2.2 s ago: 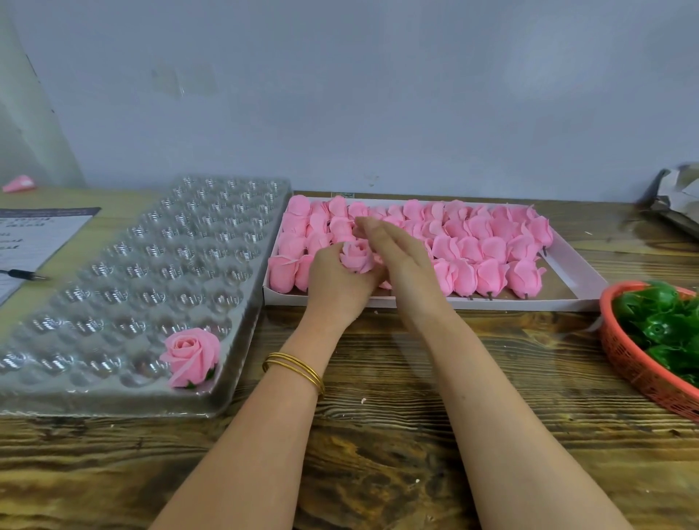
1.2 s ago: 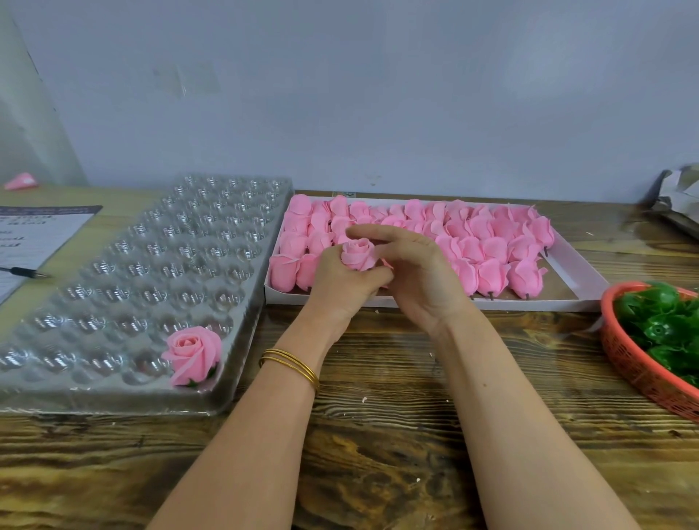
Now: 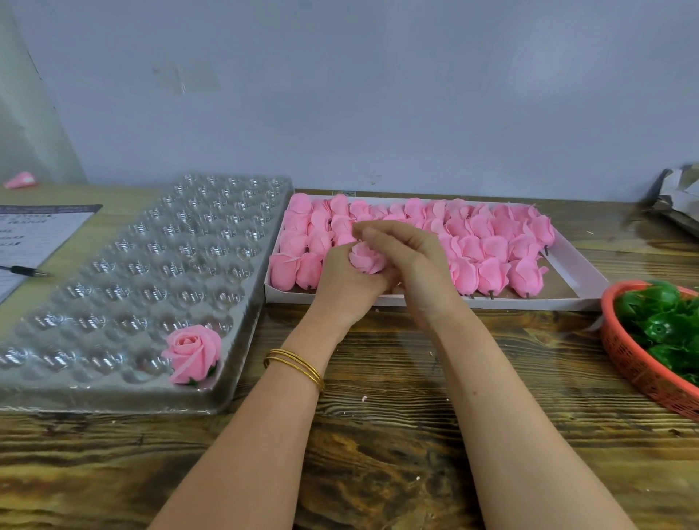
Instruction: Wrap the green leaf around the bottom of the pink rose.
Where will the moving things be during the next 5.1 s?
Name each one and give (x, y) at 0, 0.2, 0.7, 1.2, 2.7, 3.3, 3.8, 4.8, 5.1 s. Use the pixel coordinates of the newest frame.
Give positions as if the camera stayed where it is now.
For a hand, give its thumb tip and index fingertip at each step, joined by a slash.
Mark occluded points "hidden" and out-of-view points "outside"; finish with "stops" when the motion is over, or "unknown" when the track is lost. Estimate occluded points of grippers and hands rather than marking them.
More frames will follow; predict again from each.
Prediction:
pink rose with green leaf base: (366, 258) (366, 258) (374, 255) (370, 256) (349, 249) (363, 255) (370, 260) (346, 245) (332, 236)
left hand: (395, 266)/(401, 256) (396, 264)/(403, 257) (370, 249)/(378, 260) (370, 246)/(384, 261) (387, 253)/(384, 239) (394, 266)/(393, 249) (397, 271)/(403, 262) (383, 252)/(382, 238) (380, 239)/(378, 236)
right hand: (362, 238)/(354, 227) (366, 230)/(365, 232) (351, 248)/(348, 240) (342, 244)/(341, 232) (358, 245)/(349, 233) (366, 243)/(354, 237) (373, 225)/(362, 230) (384, 233)/(357, 230) (372, 253)/(353, 239)

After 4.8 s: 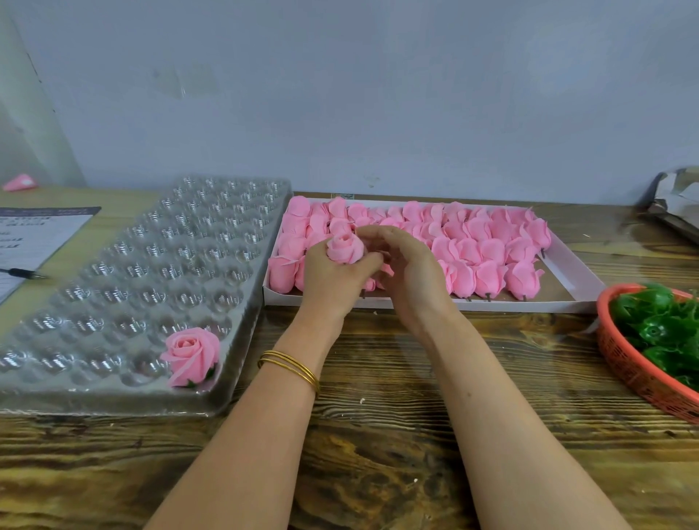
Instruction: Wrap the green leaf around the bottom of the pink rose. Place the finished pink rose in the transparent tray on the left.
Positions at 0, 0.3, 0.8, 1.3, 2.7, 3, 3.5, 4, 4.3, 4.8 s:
pink rose with green leaf base: (344, 248) (330, 239) (331, 239) (339, 242) (345, 245) (344, 249) (346, 254) (349, 255) (344, 252) (187, 249)
left hand: (381, 255)/(380, 241) (378, 242)/(376, 239) (378, 236)/(368, 246) (382, 239)/(374, 250) (376, 230)/(351, 202) (365, 229)/(358, 209) (359, 240)/(363, 242) (362, 247)/(359, 243) (354, 242)/(354, 243) (235, 239)/(234, 241)
right hand: (382, 236)/(355, 233) (370, 256)/(352, 242) (344, 269)/(333, 259) (345, 272)/(331, 258) (358, 264)/(347, 250) (357, 268)/(344, 237) (359, 272)/(348, 245) (363, 276)/(360, 245) (355, 271)/(358, 239) (350, 263)/(364, 232)

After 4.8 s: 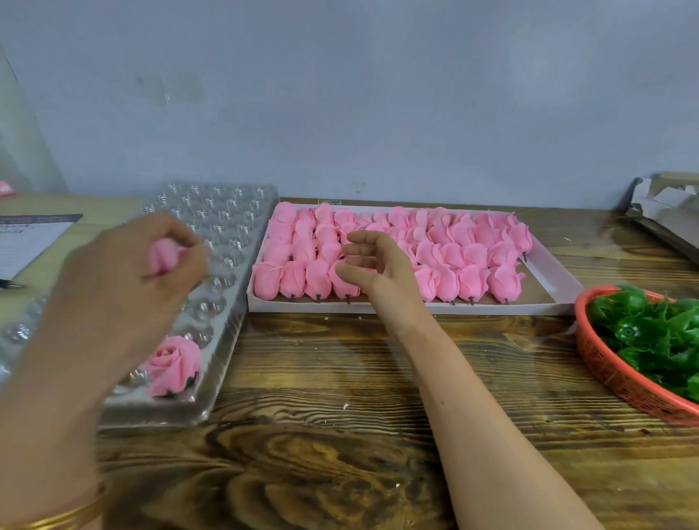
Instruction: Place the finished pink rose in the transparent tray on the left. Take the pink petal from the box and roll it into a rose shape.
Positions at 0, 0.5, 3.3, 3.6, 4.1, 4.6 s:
pink rose with green leaf base: (165, 257) (94, 375) (111, 363) stops
left hand: (214, 246)/(214, 248) (132, 381)/(120, 389) (271, 221)/(270, 198) (380, 203)/(384, 210) (373, 256)/(378, 261) (374, 264)/(378, 268)
right hand: (333, 268)/(347, 237) (335, 267)/(346, 239) (383, 244)/(383, 239) (406, 240)/(405, 239) (506, 245)/(516, 234) (503, 281)/(522, 280)

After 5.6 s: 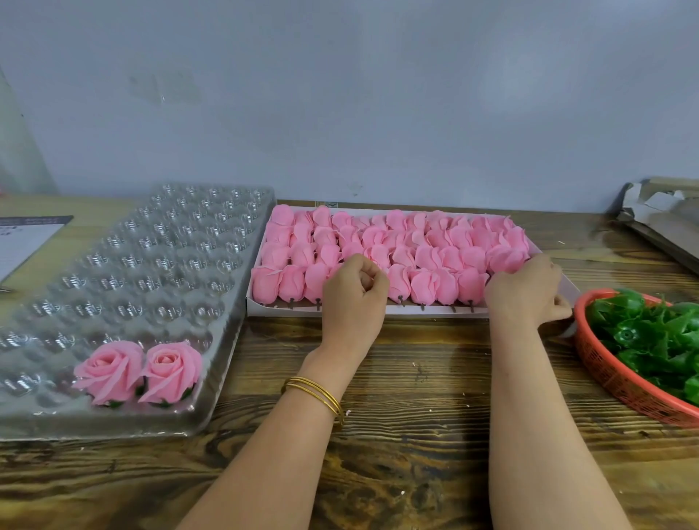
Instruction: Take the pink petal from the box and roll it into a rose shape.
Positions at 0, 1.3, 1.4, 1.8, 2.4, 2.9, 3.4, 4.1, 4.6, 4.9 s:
pink rose bud: (511, 263) (361, 258) (359, 257) (356, 262) (349, 264) (343, 255) stops
left hand: (380, 270)/(382, 277) (404, 261)/(382, 256) (398, 259)/(380, 253) (386, 258)/(372, 252) (376, 252)/(375, 253) (374, 243)/(375, 246) (376, 249)/(372, 248) (372, 247)/(373, 251) (367, 239)/(372, 246) (372, 247)/(377, 254)
right hand: (511, 282)/(524, 269) (368, 278)/(359, 239) (369, 273)/(361, 239) (366, 242)/(357, 241) (354, 251)/(346, 249) (340, 295)/(345, 247) (348, 297)/(340, 253) (346, 293)/(342, 249) (340, 294)/(341, 248) (346, 296)/(346, 245)

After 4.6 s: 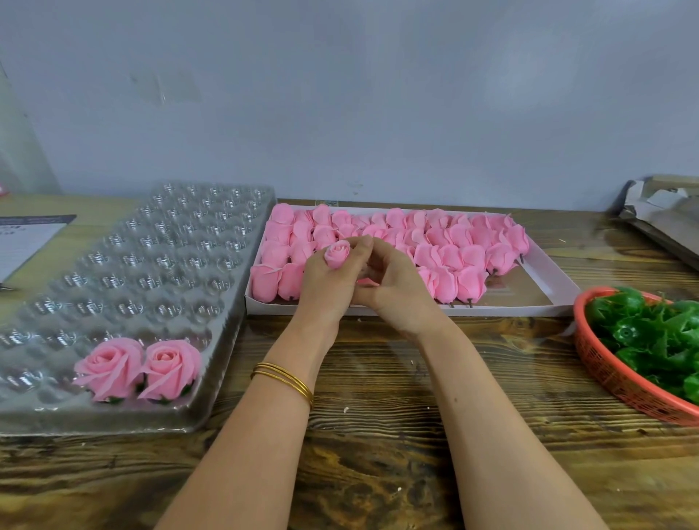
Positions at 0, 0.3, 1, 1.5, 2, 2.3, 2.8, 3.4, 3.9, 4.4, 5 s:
pink rose bud: (336, 254) (340, 257) (346, 263) (346, 268) (327, 254) (333, 255) (334, 257) (333, 254) (328, 255) stops
left hand: (366, 238)/(371, 244) (371, 245)/(376, 253) (378, 247)/(384, 258) (382, 247)/(384, 263) (358, 233)/(361, 247) (366, 235)/(369, 244) (373, 241)/(377, 253) (365, 231)/(371, 249) (361, 232)/(366, 267) (365, 230)/(376, 251) (352, 227)/(363, 256)
right hand: (338, 292)/(339, 246) (345, 294)/(344, 243) (349, 254)/(351, 240) (346, 259)/(348, 244) (346, 288)/(334, 258) (333, 289)/(337, 255) (341, 292)/(331, 261) (337, 291)/(336, 262) (334, 290)/(326, 259) (334, 291)/(331, 262) (331, 296)/(336, 266)

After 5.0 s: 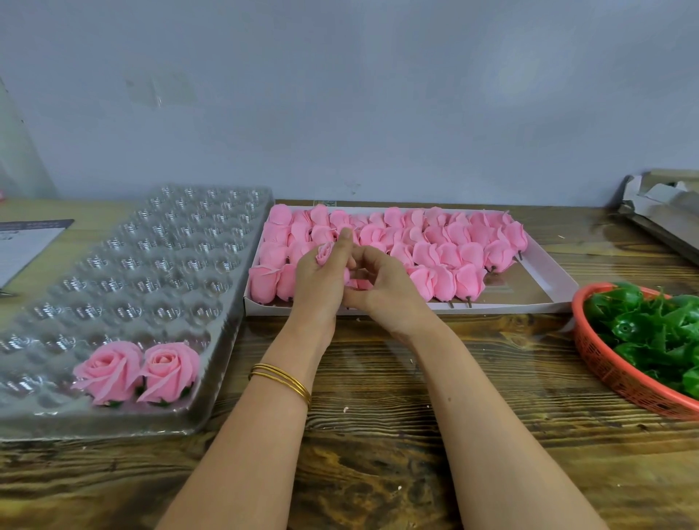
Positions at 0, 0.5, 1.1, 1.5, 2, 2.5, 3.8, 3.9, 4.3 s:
left hand: (349, 227)/(360, 255) (362, 232)/(368, 255) (357, 229)/(367, 248) (357, 232)/(358, 267) (361, 236)/(368, 249) (351, 241)/(361, 256) (359, 234)/(373, 247) (354, 230)/(365, 246) (356, 231)/(363, 248)
right hand: (330, 296)/(333, 266) (332, 287)/(322, 266) (333, 292)/(335, 270) (332, 286)/(322, 266) (332, 289)/(328, 253) (353, 245)/(349, 247) (359, 251)/(338, 252) (352, 277)/(337, 261) (334, 291)/(337, 262)

